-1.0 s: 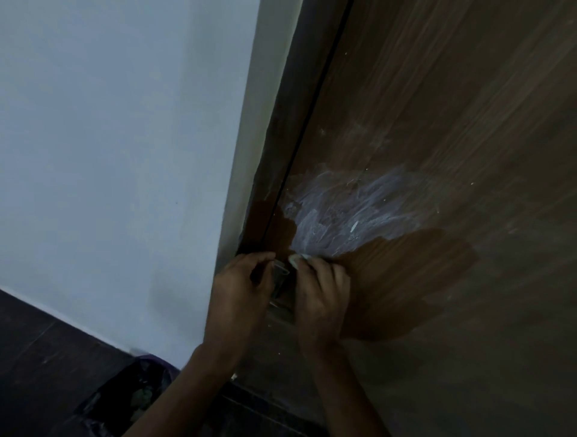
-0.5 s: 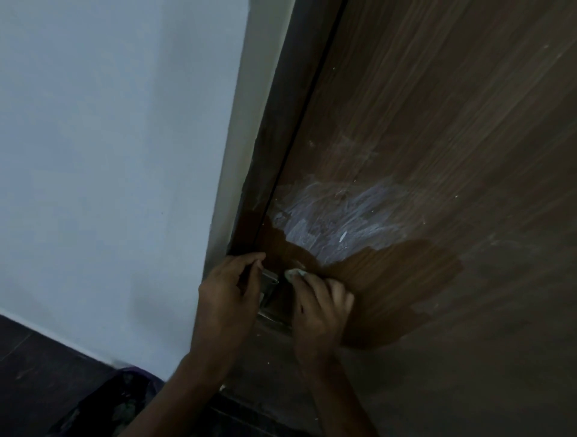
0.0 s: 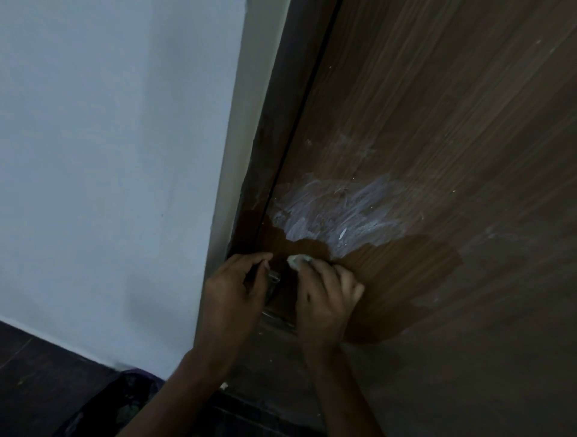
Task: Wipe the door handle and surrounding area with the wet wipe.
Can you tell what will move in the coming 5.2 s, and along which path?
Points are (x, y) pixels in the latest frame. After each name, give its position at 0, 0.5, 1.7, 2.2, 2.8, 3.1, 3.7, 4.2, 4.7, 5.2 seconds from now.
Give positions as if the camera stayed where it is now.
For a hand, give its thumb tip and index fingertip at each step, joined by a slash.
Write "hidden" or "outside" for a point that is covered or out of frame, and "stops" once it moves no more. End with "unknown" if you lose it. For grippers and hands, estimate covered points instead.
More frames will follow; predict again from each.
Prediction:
crumpled light green wet wipe: (298, 261) (359, 240) (398, 223) (362, 219) (358, 201) (351, 202) (305, 211) (319, 172) (297, 176) (441, 179)
left hand: (263, 267)/(267, 252) (305, 266)/(313, 253) (307, 239)/(308, 229) (292, 244)/(293, 228) (286, 240)/(285, 225) (274, 243)/(277, 228) (268, 245)/(269, 220) (265, 251)/(264, 222) (263, 241)/(270, 211) (286, 232)/(296, 207)
right hand: (305, 265)/(300, 259) (365, 247)/(369, 238) (407, 232)/(409, 224) (367, 226)/(369, 216) (364, 211)/(367, 199) (359, 210)/(359, 199) (310, 218)/(309, 206) (325, 178)/(324, 166) (305, 181)/(305, 170) (448, 189)/(457, 179)

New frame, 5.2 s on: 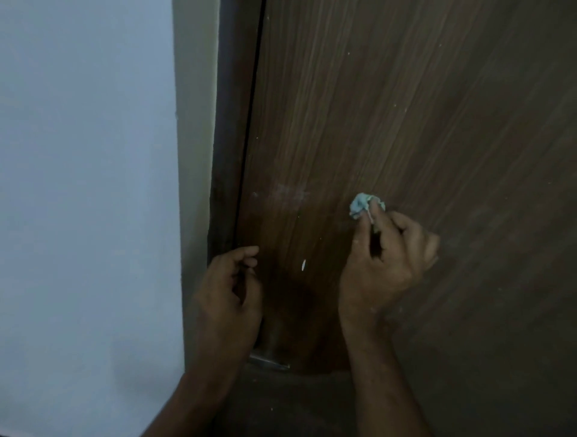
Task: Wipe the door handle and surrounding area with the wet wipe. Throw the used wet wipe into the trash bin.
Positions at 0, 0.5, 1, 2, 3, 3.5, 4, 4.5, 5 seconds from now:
crumpled light green wet wipe: (365, 205) (308, 184) (234, 211) (371, 254) (295, 268) (273, 304) (241, 320) outside outside
left hand: (249, 272)/(253, 249) (224, 289)/(227, 262) (234, 305)/(213, 265) (293, 298)/(297, 263) (249, 313)/(247, 283) (222, 347)/(225, 322) (186, 395)/(195, 370) outside outside
right hand: (372, 213)/(377, 204) (313, 189)/(315, 180) (241, 223)/(235, 211) (375, 260)/(379, 254) (301, 275)/(299, 265) (278, 310)/(277, 303) (248, 326)/(247, 318) outside outside

